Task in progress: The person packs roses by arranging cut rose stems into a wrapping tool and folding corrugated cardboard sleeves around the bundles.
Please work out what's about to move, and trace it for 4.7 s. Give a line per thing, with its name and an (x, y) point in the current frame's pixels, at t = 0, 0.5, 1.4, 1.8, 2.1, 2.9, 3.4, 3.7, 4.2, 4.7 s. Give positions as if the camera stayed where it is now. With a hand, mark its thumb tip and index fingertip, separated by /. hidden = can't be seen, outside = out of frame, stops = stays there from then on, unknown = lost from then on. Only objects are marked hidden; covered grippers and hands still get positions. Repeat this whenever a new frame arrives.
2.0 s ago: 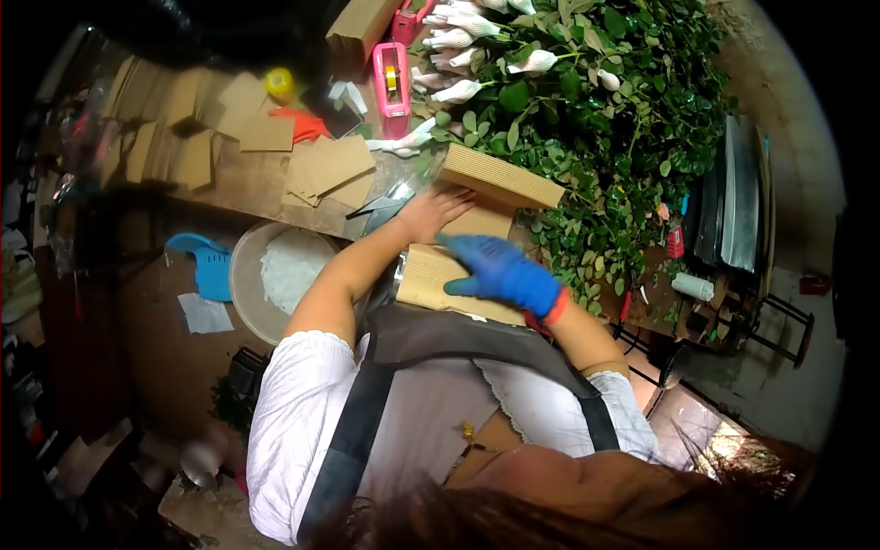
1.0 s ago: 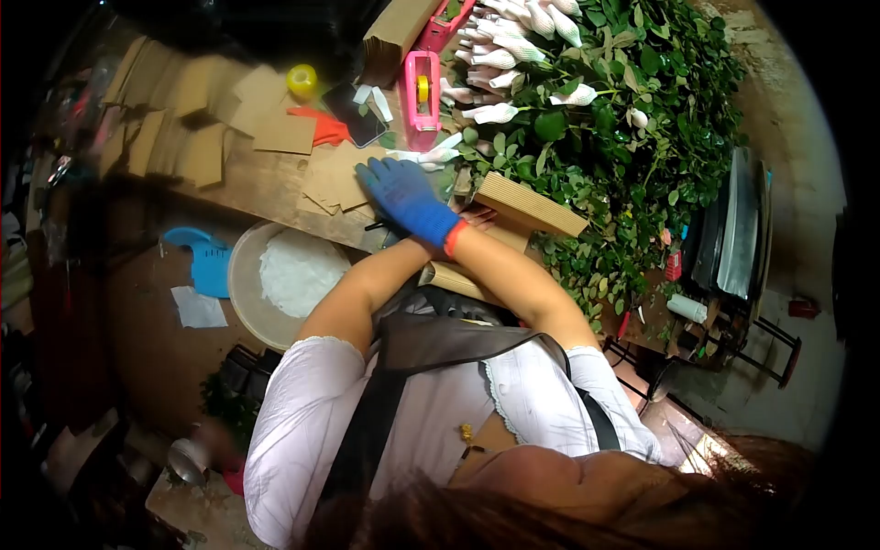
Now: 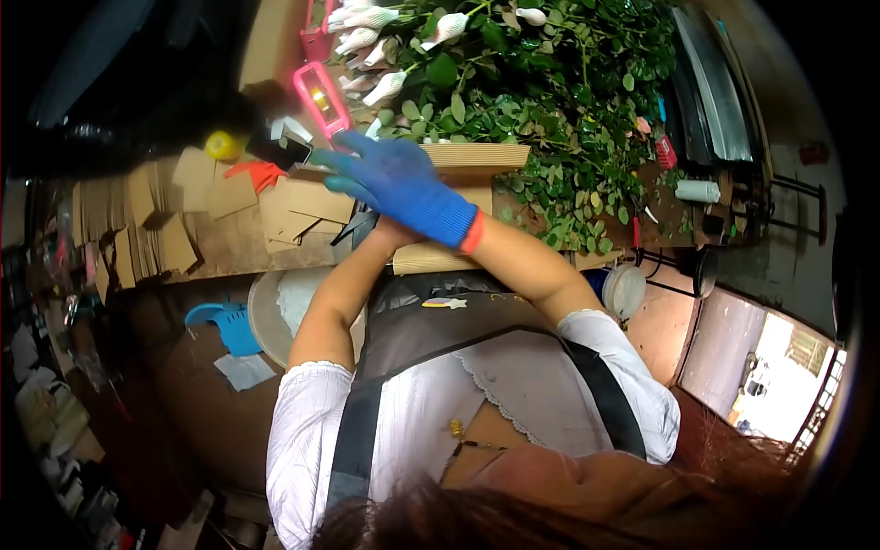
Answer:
small flat cardboard rectangle: (316, 173) (426, 215) (445, 228) (443, 216) (444, 216) (446, 209) (446, 209) (446, 209) hidden hidden
leafy pale pink rose stem: hidden hidden hidden hidden (605, 113) (494, 217) (495, 231) (493, 229) hidden hidden
leafy pale pink rose stem: hidden hidden hidden hidden hidden hidden hidden (502, 136) (487, 225) (492, 226)
left hand: (442, 216)/(447, 185) (408, 223)/(409, 201) (426, 237)/(436, 205) (424, 240)/(435, 203) (427, 238)/(434, 203) (439, 242)/(427, 181) (434, 241)/(434, 223) (432, 241)/(434, 225) (428, 243)/(431, 197) (432, 239)/(435, 214)
right hand: (336, 184)/(328, 158) (434, 212)/(452, 221) (494, 198)/(479, 194) (579, 128)/(579, 112) (639, 132)/(639, 116) (591, 243)/(583, 235) (590, 228)/(584, 216) (536, 136)/(539, 129) (543, 221)/(539, 211) (546, 151)/(543, 140)

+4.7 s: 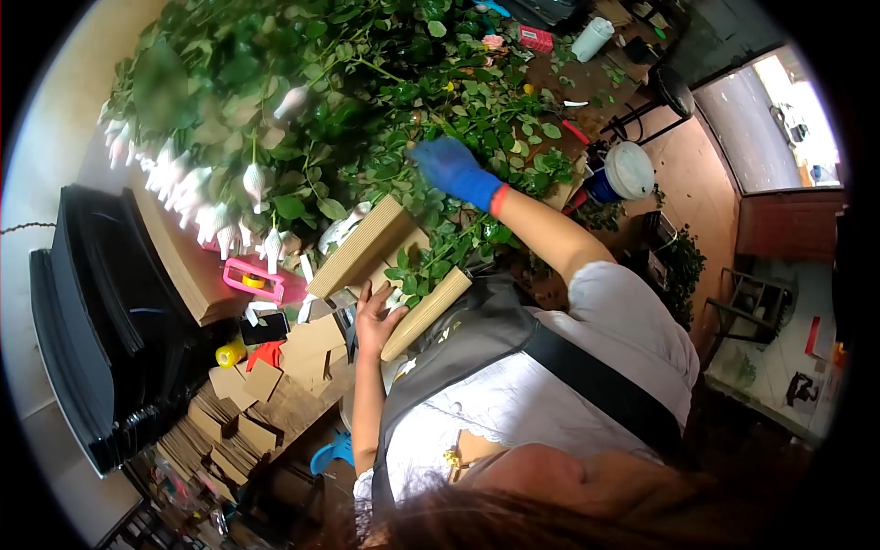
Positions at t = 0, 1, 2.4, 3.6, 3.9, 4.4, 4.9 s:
leafy pale pink rose stem: (385, 176) (428, 252) stops
leafy pale pink rose stem: hidden hidden (311, 148) (409, 251) (433, 235) (423, 242) (423, 242)
left hand: (405, 310)/(391, 290) (395, 301)/(379, 284) (387, 291)/(380, 286) (383, 289)/(376, 283) (385, 287)/(357, 275) (389, 289)/(375, 274) (382, 280)/(378, 277)
right hand: (421, 165)/(413, 158) (430, 199)/(422, 185) (348, 107)/(344, 98) (456, 205)/(431, 202) (472, 207)/(464, 201) (418, 178)/(419, 169) (359, 158)/(358, 146)

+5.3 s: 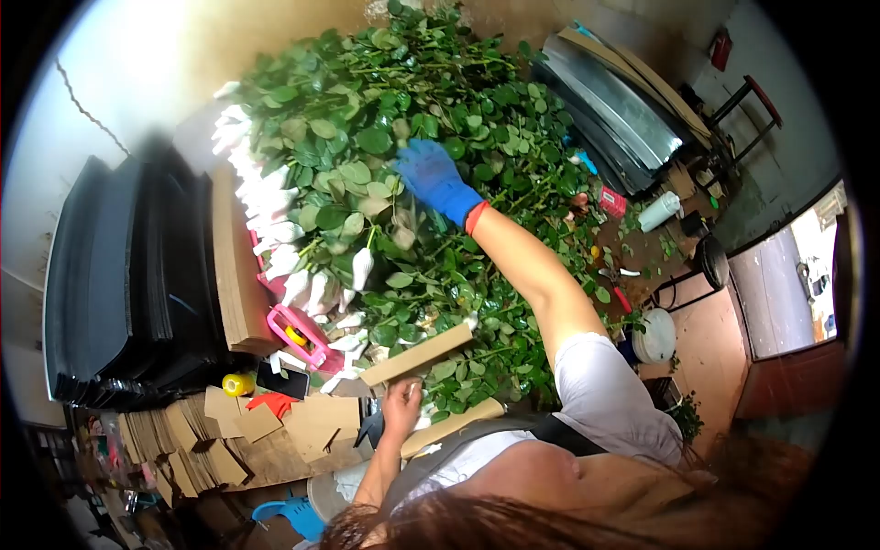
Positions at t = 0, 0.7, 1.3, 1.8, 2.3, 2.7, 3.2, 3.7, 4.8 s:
leafy pale pink rose stem: hidden (323, 106) (421, 313) (437, 378) (421, 373) (420, 371) (418, 372) (418, 376) (415, 379)
left hand: (418, 388)/(417, 383) (418, 387)/(416, 382) (417, 389)/(408, 374) (418, 388)/(413, 383) (412, 385)/(401, 383) (376, 399)/(369, 402) (357, 397)/(357, 403) (366, 410)/(365, 417) (359, 418)/(362, 424)
right hand: (402, 175)/(396, 163) (377, 87)/(375, 77) (540, 274)/(530, 261) (476, 372)/(463, 351) (435, 367)/(436, 357) (440, 374)/(441, 363) (438, 378)/(441, 364) (437, 393)/(436, 365) (441, 393)/(436, 369)

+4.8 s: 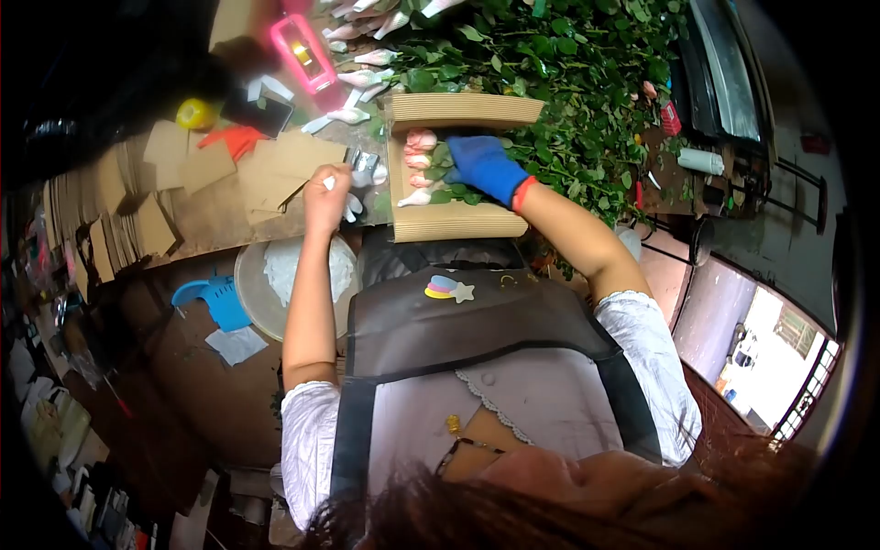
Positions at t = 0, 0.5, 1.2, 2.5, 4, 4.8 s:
leafy pale pink rose stem: (461, 194) (440, 195) (428, 196) (444, 198) stops
leafy pale pink rose stem: (443, 140) (443, 140) (443, 140) (443, 140) (430, 138) (407, 161)
left hand: (346, 170)/(345, 179) (404, 182)/(399, 193) (403, 197)/(379, 167) (418, 187)/(407, 158) (420, 160)/(402, 151) (318, 105)/(298, 96)
right hand: (449, 175)/(454, 147) (445, 196)/(447, 189) (436, 193)/(437, 193) (433, 169)/(436, 163) (435, 153)/(429, 133) (465, 183)/(454, 152)

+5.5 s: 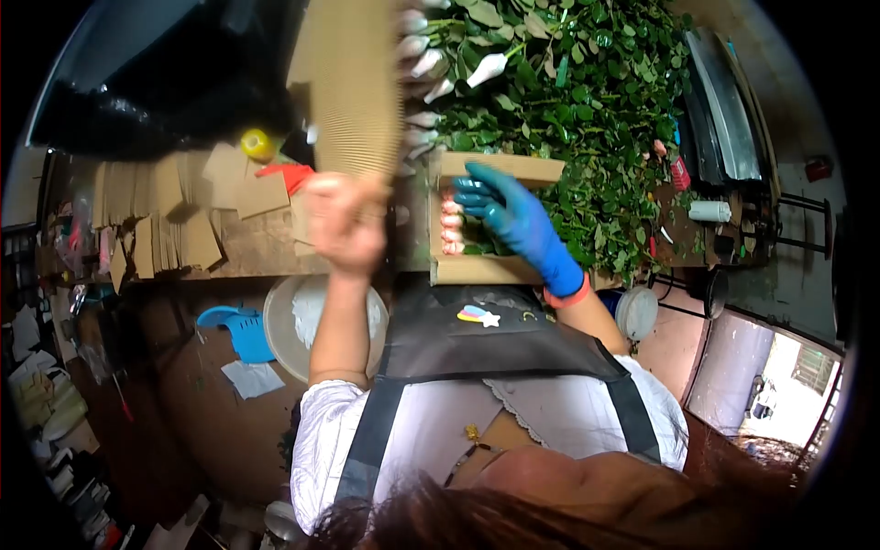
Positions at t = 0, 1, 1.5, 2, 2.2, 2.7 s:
small flat cardboard rectangle: (344, 204) (344, 204) (344, 204) (333, 200) (340, 204) (466, 223)
long corrugated cardboard sheet: (355, 89) (500, 158) (495, 156) (488, 164) stops
left hand: (376, 184)/(379, 181) (456, 225)/(452, 217) (479, 243)/(473, 216) (479, 237)/(487, 203) stops
right hand: (488, 211)/(470, 170) (492, 249)/(485, 246) (468, 189)/(464, 165) (355, 219)/(346, 190) (356, 210)/(351, 187) (476, 231)/(489, 241)

